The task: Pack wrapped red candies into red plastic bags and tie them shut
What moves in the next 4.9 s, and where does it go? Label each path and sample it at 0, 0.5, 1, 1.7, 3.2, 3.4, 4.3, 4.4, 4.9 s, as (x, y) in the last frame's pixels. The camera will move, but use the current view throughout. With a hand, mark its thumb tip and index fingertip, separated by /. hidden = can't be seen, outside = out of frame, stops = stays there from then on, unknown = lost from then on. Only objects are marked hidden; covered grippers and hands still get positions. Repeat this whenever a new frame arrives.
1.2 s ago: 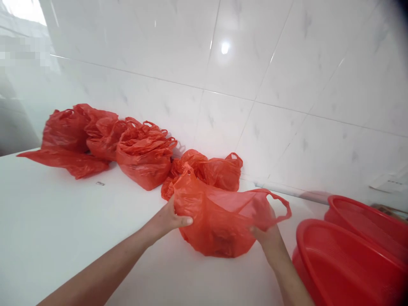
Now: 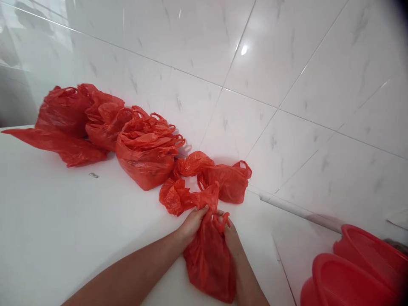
red plastic bag: (210, 259) (213, 261) (212, 261) (214, 262) (218, 264) (215, 257) (219, 273) (220, 274) (216, 259)
left hand: (213, 206)/(215, 212) (218, 220)/(216, 210) (211, 212)/(215, 214) (214, 213)/(215, 213) outside outside (224, 276)/(227, 271) (228, 278)/(225, 274) (227, 269)/(225, 250)
right hand: (219, 214)/(214, 212) (219, 218)/(217, 220) (225, 220)/(219, 214) (222, 226)/(227, 221) (224, 218)/(224, 218) (226, 218)/(224, 216) (224, 220)/(223, 217) (224, 220)/(222, 217) (229, 220)/(227, 215)

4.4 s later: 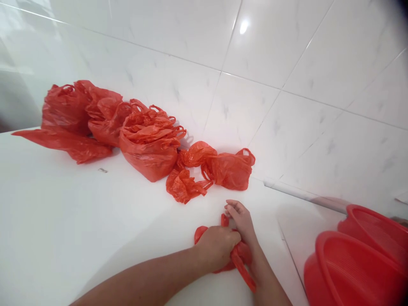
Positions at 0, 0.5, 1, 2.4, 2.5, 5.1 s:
red plastic bag: (227, 252) (222, 243) (224, 245) (220, 254) (205, 255) (135, 179)
left hand: (234, 255)/(231, 252) (233, 247)/(230, 232) (226, 249)/(219, 239) (216, 259)/(217, 250) (204, 255)/(203, 250) (139, 185)/(139, 171)
right hand: (228, 205)/(227, 203) (234, 205)/(232, 201) (218, 213)/(217, 210) (222, 204)/(219, 205) (222, 205)/(219, 206) (221, 211)/(216, 211)

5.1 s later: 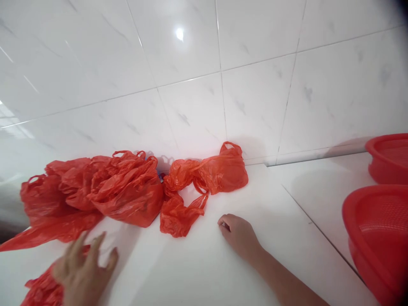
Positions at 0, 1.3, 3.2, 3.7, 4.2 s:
red plastic bag: (180, 215) (213, 202) (224, 218) (216, 226) (208, 234)
left hand: (126, 244)/(118, 231) (173, 213)/(167, 211) (170, 213)/(171, 209) outside (196, 224)/(203, 203)
right hand: (226, 226)/(221, 229) (247, 203)/(244, 199) unknown

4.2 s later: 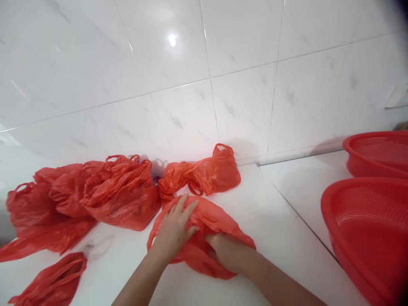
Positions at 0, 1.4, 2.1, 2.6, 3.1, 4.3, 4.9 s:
red plastic bag: (203, 234) (215, 225) (222, 233) (215, 228) (209, 234) (214, 233) (216, 234)
red plastic colander basket: (378, 155) (378, 155) (378, 155) (378, 155) (378, 155) (351, 218) (393, 267)
left hand: (191, 224)/(197, 204) (203, 233)/(207, 219) (212, 240)/(219, 234) (202, 243)/(207, 221) (190, 217)/(186, 207) (189, 217)/(187, 211) (191, 219)/(191, 212)
right hand: (211, 242)/(213, 249) (232, 207)/(229, 200) (225, 221)/(220, 209) (220, 235)/(222, 211) (227, 217)/(223, 216) (365, 280)/(353, 252) (370, 239)/(360, 221)

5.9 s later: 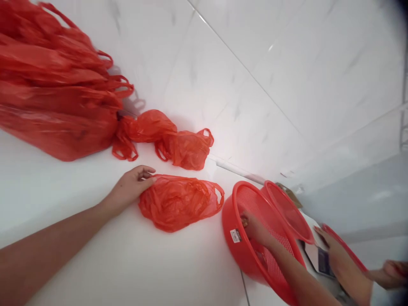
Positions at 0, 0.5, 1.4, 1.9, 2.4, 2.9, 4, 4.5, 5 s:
red plastic bag: (177, 201) (178, 202) (178, 201) (176, 199) (178, 198) (176, 201) (179, 200) (180, 202) (190, 195)
red plastic colander basket: (261, 240) (261, 240) (261, 240) (261, 240) (261, 240) (261, 240) (291, 268) (308, 268) (308, 268)
handful of wrapped candies: (253, 191) (251, 191) (184, 196) stops
handful of wrapped red candies: hidden hidden hidden hidden hidden (210, 191) (173, 200) (173, 200) hidden
left hand: (158, 177)/(155, 173) (156, 179)/(155, 174) (158, 179)/(155, 176) (160, 179)/(156, 174) (159, 179)/(156, 174) (159, 180)/(157, 175) (159, 181)/(156, 175) (153, 189)/(142, 174) (177, 162)/(169, 143)

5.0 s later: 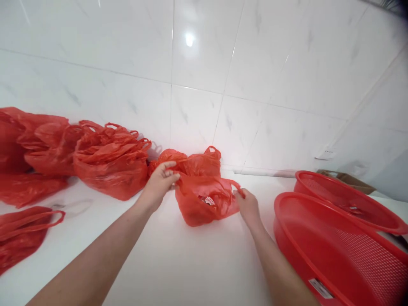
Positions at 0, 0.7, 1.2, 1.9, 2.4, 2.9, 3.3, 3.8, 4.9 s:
red plastic bag: (203, 200) (203, 196) (199, 199) (196, 202) (197, 206) (203, 210) (204, 209) (207, 216) (206, 219)
left hand: (182, 176)/(177, 166) (211, 156)/(217, 136) (157, 179)/(150, 158) (180, 193)/(182, 194) (185, 191)/(186, 184) (193, 188)/(195, 185) (197, 186)/(203, 188) (204, 193)/(199, 181) (198, 189)/(200, 187)
right hand: (236, 190)/(236, 196) (242, 186)/(233, 186) (251, 194)/(251, 187) (215, 196)/(209, 189) (219, 188)/(214, 185) (217, 189)/(217, 192) (214, 186)/(209, 196) (207, 192)/(207, 199) (205, 200)/(204, 190)

